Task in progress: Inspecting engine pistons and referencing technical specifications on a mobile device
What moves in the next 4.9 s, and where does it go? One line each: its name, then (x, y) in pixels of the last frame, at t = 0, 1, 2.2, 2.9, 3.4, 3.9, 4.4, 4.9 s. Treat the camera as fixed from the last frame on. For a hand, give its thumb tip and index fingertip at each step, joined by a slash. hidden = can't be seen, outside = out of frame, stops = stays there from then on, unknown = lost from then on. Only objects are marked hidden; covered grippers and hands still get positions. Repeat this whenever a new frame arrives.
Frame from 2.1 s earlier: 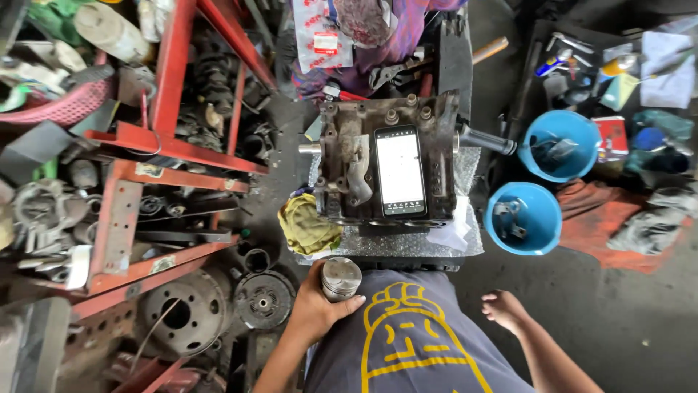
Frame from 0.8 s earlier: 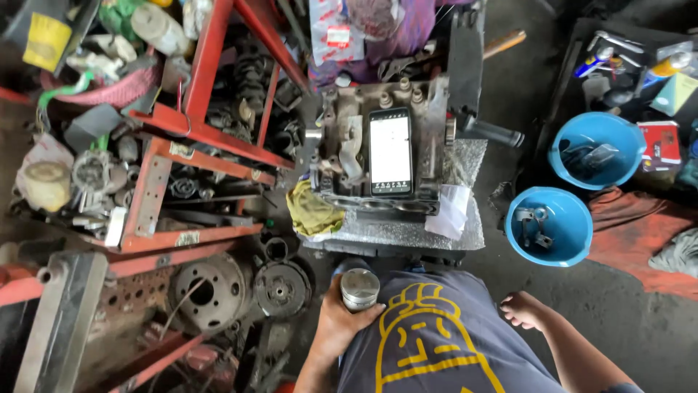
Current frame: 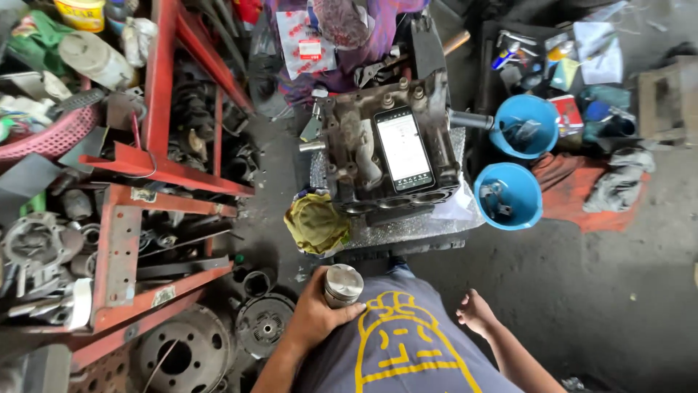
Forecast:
metal piston with connecting rod: (342, 285) (339, 266) (354, 240) (335, 256) (358, 252) (371, 254) (382, 253) (352, 242)
left hand: (364, 307)/(346, 279) (361, 284)/(342, 253) (390, 254)/(343, 206) (373, 279)/(323, 223) (380, 267)/(347, 222) (389, 274)/(362, 226) (393, 272)/(370, 224) (379, 263)/(338, 209)
right hand: (466, 311)/(463, 304) (448, 277)/(442, 283) (369, 269)/(363, 205) (345, 289)/(341, 226) (364, 283)/(364, 222) (377, 284)/(379, 225) (386, 284)/(395, 226) (380, 273)/(375, 211)

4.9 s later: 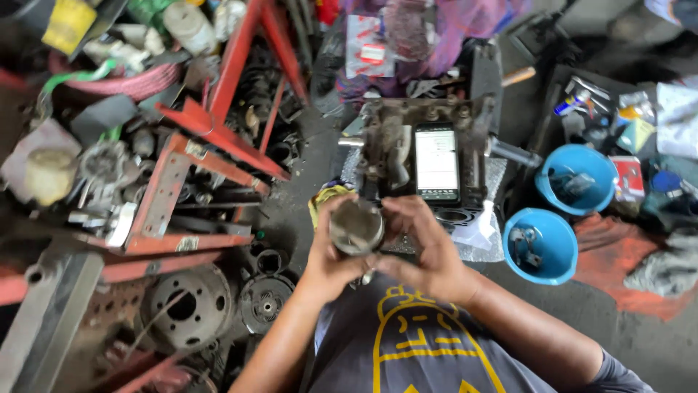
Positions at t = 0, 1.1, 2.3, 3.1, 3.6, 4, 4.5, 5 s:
metal piston with connecting rod: (357, 229) (317, 236) (292, 273) (289, 281) (312, 273) (314, 275) (306, 286) (295, 289)
left hand: (377, 256)/(352, 197) (345, 243)/(303, 211) (253, 281)/(320, 241) (256, 281)/(319, 245) (284, 277)/(330, 258) (288, 284)/(301, 242) (278, 286)/(314, 277) (263, 291)/(300, 257)
right hand: (374, 264)/(384, 206) (338, 225)/(323, 196) (325, 279)/(315, 251) (318, 304)/(310, 268) (326, 300)/(327, 265) (329, 298)/(337, 259) (325, 310)/(321, 280) (317, 308)/(311, 282)

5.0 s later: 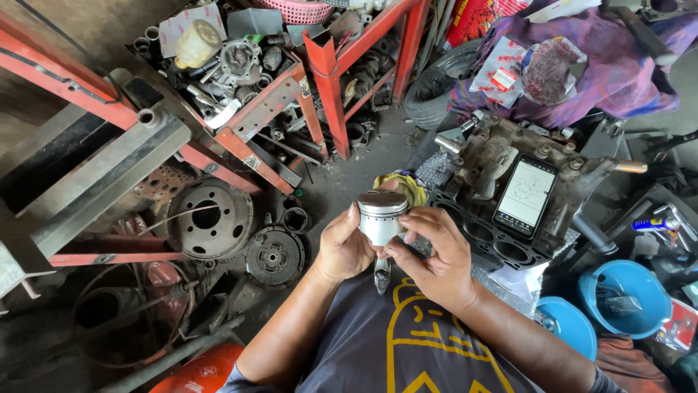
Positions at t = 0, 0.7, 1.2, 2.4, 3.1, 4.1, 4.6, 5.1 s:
metal piston with connecting rod: (382, 218) (360, 212) (339, 219) (342, 216) (345, 214) (356, 209) (360, 208) (366, 208)
left hand: (353, 206)/(395, 196) (332, 205)/(362, 193) (304, 206)/(356, 198) (312, 207)/(346, 183) (317, 205)/(344, 180) (333, 205)/(349, 181) (334, 203)/(350, 171) (347, 214)/(354, 168)
right hand: (392, 244)/(404, 216) (372, 214)/(369, 188) (354, 220)/(354, 194) (355, 215)/(350, 192) (361, 206)/(353, 186) (367, 207)/(358, 183) (373, 206)/(362, 182) (381, 210)/(362, 189)

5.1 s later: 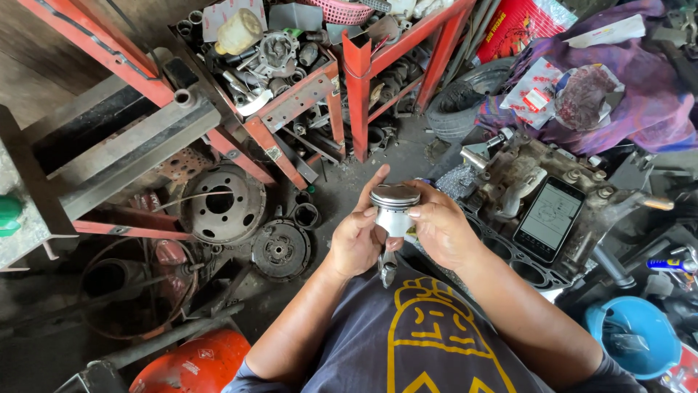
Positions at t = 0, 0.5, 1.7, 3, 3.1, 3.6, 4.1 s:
metal piston with connecting rod: (395, 211) (393, 214) (400, 215) (435, 197) (443, 195) (455, 202) (460, 226)
left hand: (376, 214)/(386, 169) (372, 216)/(391, 169) (386, 219)/(405, 179) (426, 189)/(445, 173) (434, 187)/(452, 171) (448, 194)/(461, 177) (453, 222)/(465, 198)
right hand: (410, 214)/(392, 191) (412, 215)/(392, 189) (412, 221)/(400, 193) (532, 239)/(549, 228) (533, 240)/(549, 229) (534, 240)/(555, 231) (541, 251)/(567, 236)

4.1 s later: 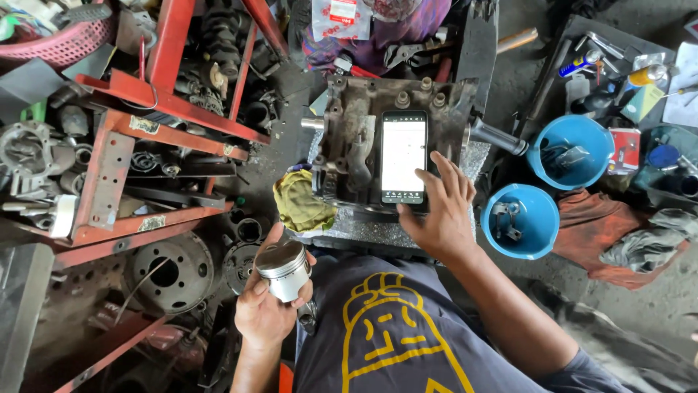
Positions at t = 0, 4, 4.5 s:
metal piston with connecting rod: (284, 272) (250, 287) (245, 287)
left hand: (264, 284)/(280, 229) (230, 303)/(231, 241) (231, 298)/(223, 233)
right hand: (402, 207)/(418, 175) (348, 312)/(339, 285) (256, 298)/(235, 236)

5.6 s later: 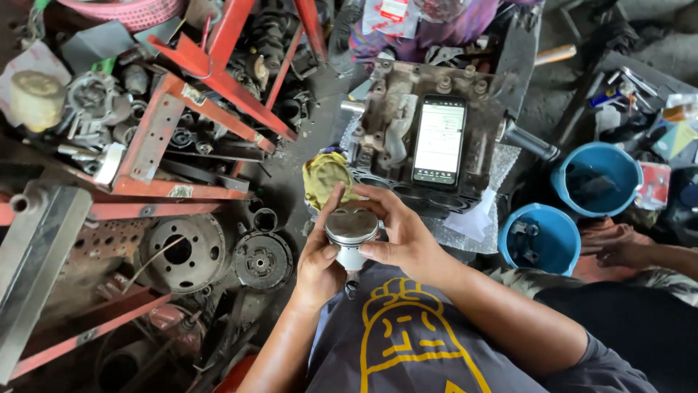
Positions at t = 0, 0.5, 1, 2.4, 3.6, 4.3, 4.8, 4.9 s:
metal piston with connecting rod: (351, 236) (368, 233) (371, 227) (360, 170) (355, 206) (347, 193) (337, 187) (329, 188)
left hand: (335, 254)/(340, 186) (351, 252)/(355, 186) (355, 244)/(352, 174) (346, 169)/(350, 132) (332, 215)/(342, 173) (321, 190)/(343, 156) (310, 181)/(329, 151) (300, 182)/(316, 150)
right hand: (359, 250)/(355, 182) (374, 250)/(372, 184) (381, 252)/(379, 181) (369, 227)/(364, 195) (358, 255)/(370, 239) (348, 262)/(359, 223) (338, 256)/(350, 217) (336, 251)/(345, 213)

